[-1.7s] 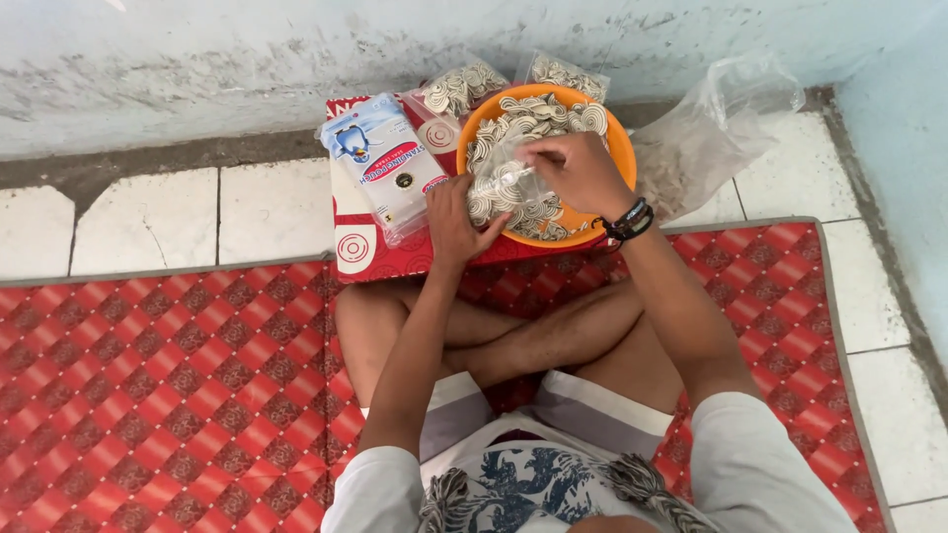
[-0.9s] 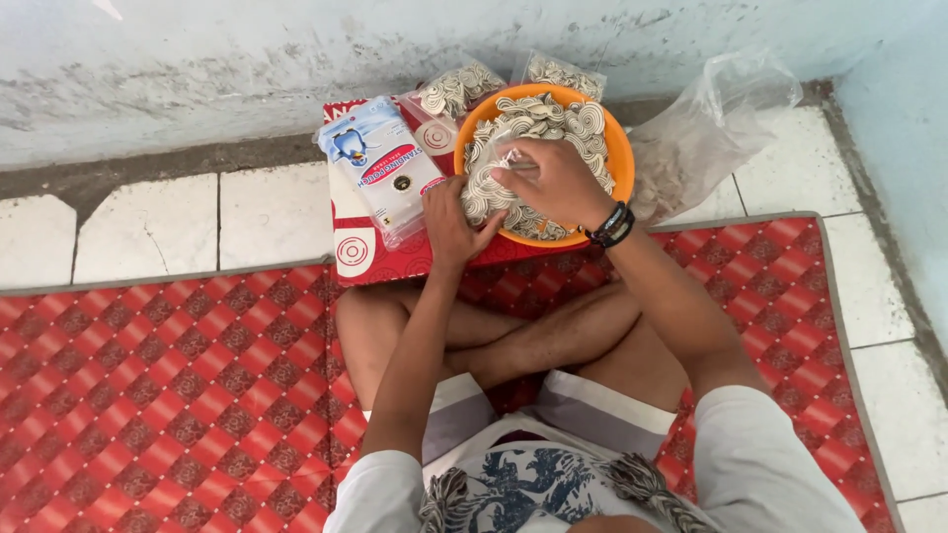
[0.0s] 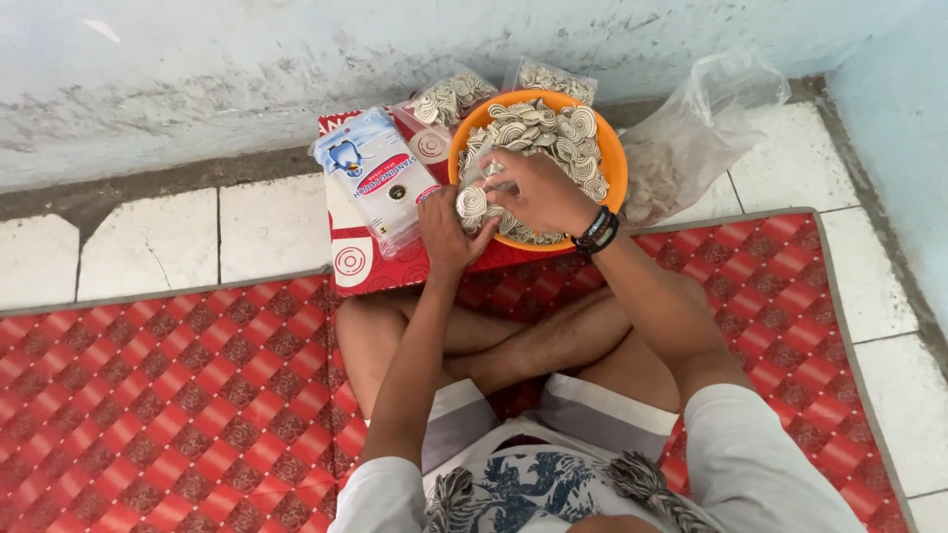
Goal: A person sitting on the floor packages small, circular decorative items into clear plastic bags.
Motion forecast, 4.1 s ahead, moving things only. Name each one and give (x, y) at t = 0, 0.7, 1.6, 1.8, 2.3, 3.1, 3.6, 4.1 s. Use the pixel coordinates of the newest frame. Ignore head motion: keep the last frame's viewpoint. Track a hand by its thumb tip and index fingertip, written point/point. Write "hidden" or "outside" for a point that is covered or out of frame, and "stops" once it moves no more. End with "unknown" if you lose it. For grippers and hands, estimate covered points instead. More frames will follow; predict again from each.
cream spiral disc: hidden hidden hidden hidden hidden (541, 134) (511, 154) hidden
right hand: (490, 193)/(475, 167) (499, 171)/(502, 146) (502, 213)/(517, 192) (496, 225)/(510, 202) (515, 215)/(521, 209) (530, 138)/(543, 133) (491, 159)/(498, 155) (508, 164)/(484, 170)

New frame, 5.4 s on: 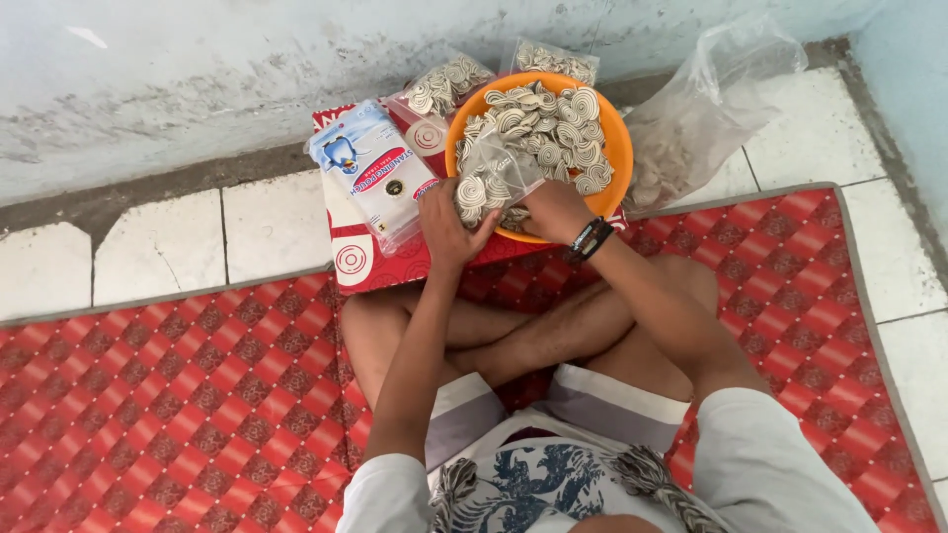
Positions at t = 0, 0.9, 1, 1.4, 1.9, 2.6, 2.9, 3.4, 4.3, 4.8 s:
cream spiral disc: hidden (559, 116) (551, 110) (515, 133) (517, 133) hidden hidden hidden hidden hidden
right hand: (508, 221)/(525, 204) (536, 127)/(583, 148) (528, 124)/(563, 141) (500, 148)/(506, 146) (509, 153)/(504, 112) (481, 181)/(494, 132) (483, 176)/(498, 137) (494, 142)/(518, 91) (505, 224)/(515, 197) (506, 219)/(513, 196)

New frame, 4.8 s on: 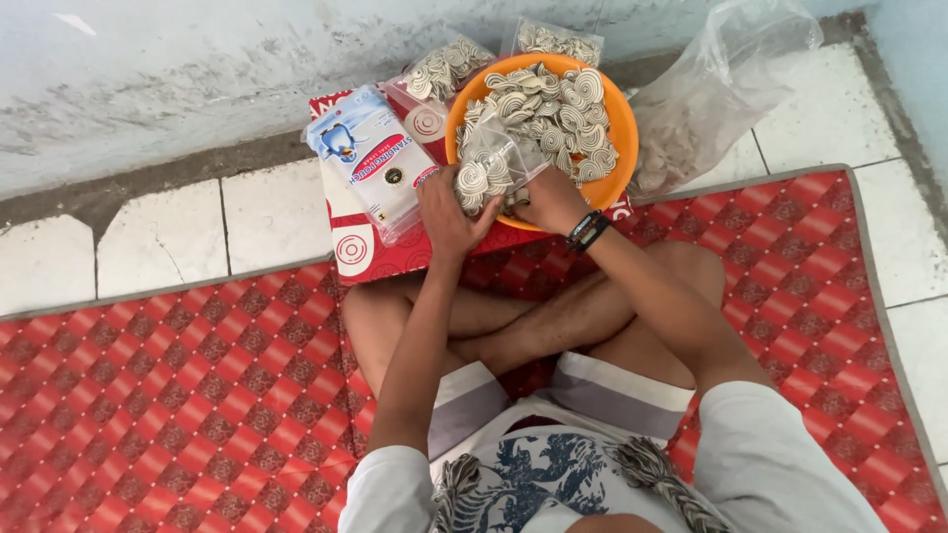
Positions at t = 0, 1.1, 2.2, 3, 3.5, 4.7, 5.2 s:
cream spiral disc: hidden (556, 106) (499, 123) hidden hidden hidden hidden
right hand: (507, 207)/(514, 182) (539, 119)/(548, 93) (504, 130)/(502, 102) (473, 148)/(487, 139) (469, 138)/(476, 135) (470, 139)/(491, 135) (479, 130)/(486, 141)

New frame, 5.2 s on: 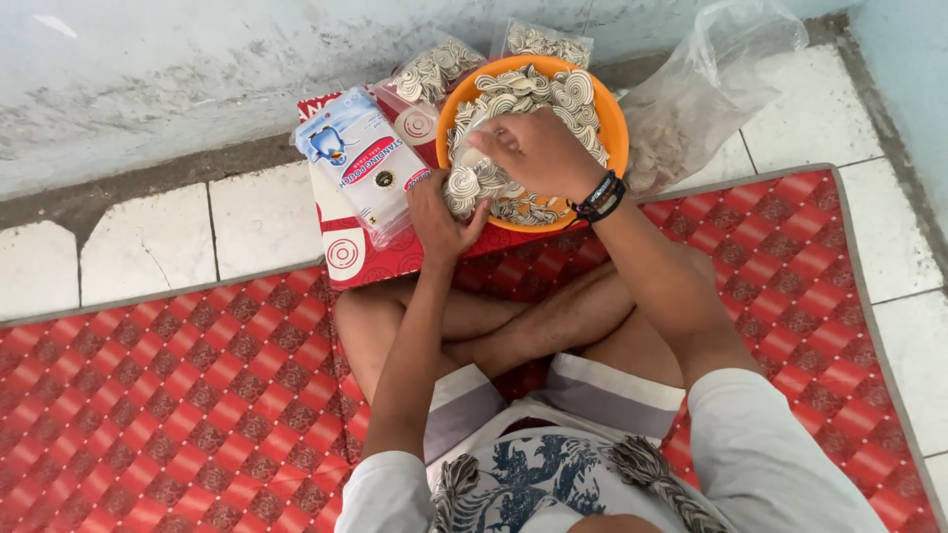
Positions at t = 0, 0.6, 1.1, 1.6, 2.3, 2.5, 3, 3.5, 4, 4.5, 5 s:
cream spiral disc: hidden hidden hidden hidden hidden hidden (569, 136) (522, 84) (498, 128) hidden hidden
right hand: (472, 130)/(480, 141) (507, 182)/(533, 192) (521, 209)/(524, 198) (535, 205)/(547, 202) (535, 207)/(533, 206) (534, 197)/(534, 197) (544, 139)/(552, 136) (524, 88)/(528, 88) (501, 116)/(490, 118) (477, 172)/(481, 152) (511, 172)/(495, 183)

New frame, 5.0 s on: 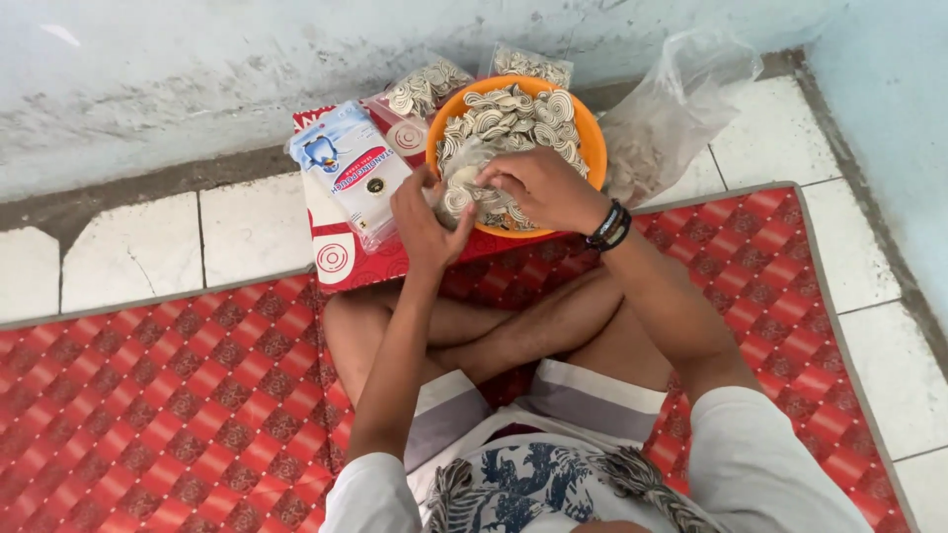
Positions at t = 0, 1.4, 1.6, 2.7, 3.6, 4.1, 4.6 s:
small clear plastic bag of spiral discs: (468, 185) (502, 167) (500, 165) (517, 239) (523, 252) (509, 255) (500, 226)
left hand: (476, 207)/(433, 169) (526, 145)/(513, 92) (503, 134)/(500, 93) (515, 191)/(512, 187) (506, 234)/(502, 227) (498, 229)/(498, 229) (504, 193)/(503, 187)
right hand: (496, 174)/(481, 184) (506, 90)/(507, 93) (525, 89)/(541, 65) (534, 200)/(538, 178) (549, 234)/(560, 207) (527, 239)/(528, 205) (510, 219)/(518, 189)

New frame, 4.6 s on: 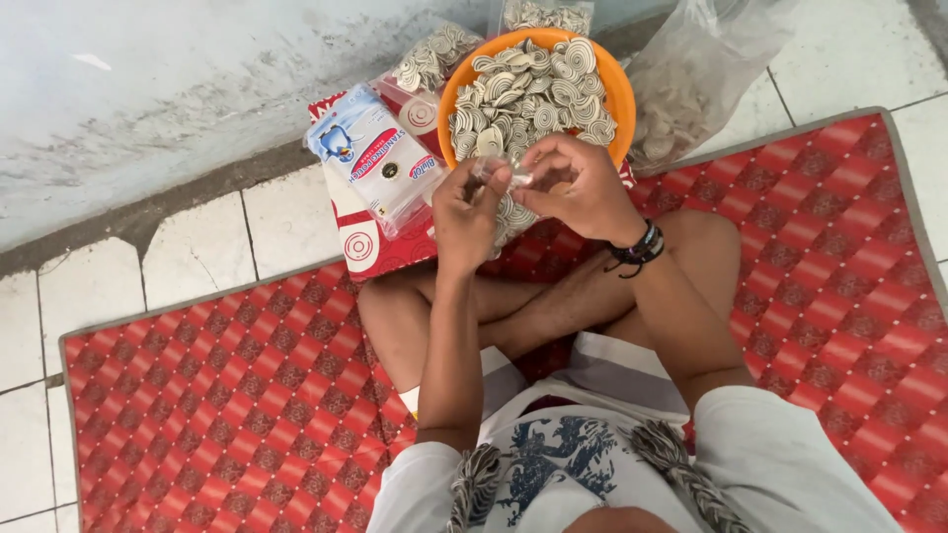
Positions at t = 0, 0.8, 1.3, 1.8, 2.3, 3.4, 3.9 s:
small clear plastic bag of spiral discs: (507, 204) (505, 205) (513, 208) (520, 224) (424, 29) (490, 26) (481, 19)
left hand: (508, 169)/(507, 163) (506, 186)/(496, 166) (514, 201)/(501, 180) (523, 204)/(517, 204) (356, 30)/(369, 38) (435, 33)/(419, 35) (442, 53)/(428, 40)
right hand: (516, 196)/(522, 163) (518, 195)/(526, 157) (527, 194)/(525, 195) (551, 185)/(559, 163) (661, 142)/(671, 133) (646, 142)/(648, 137) (646, 139)/(647, 135)

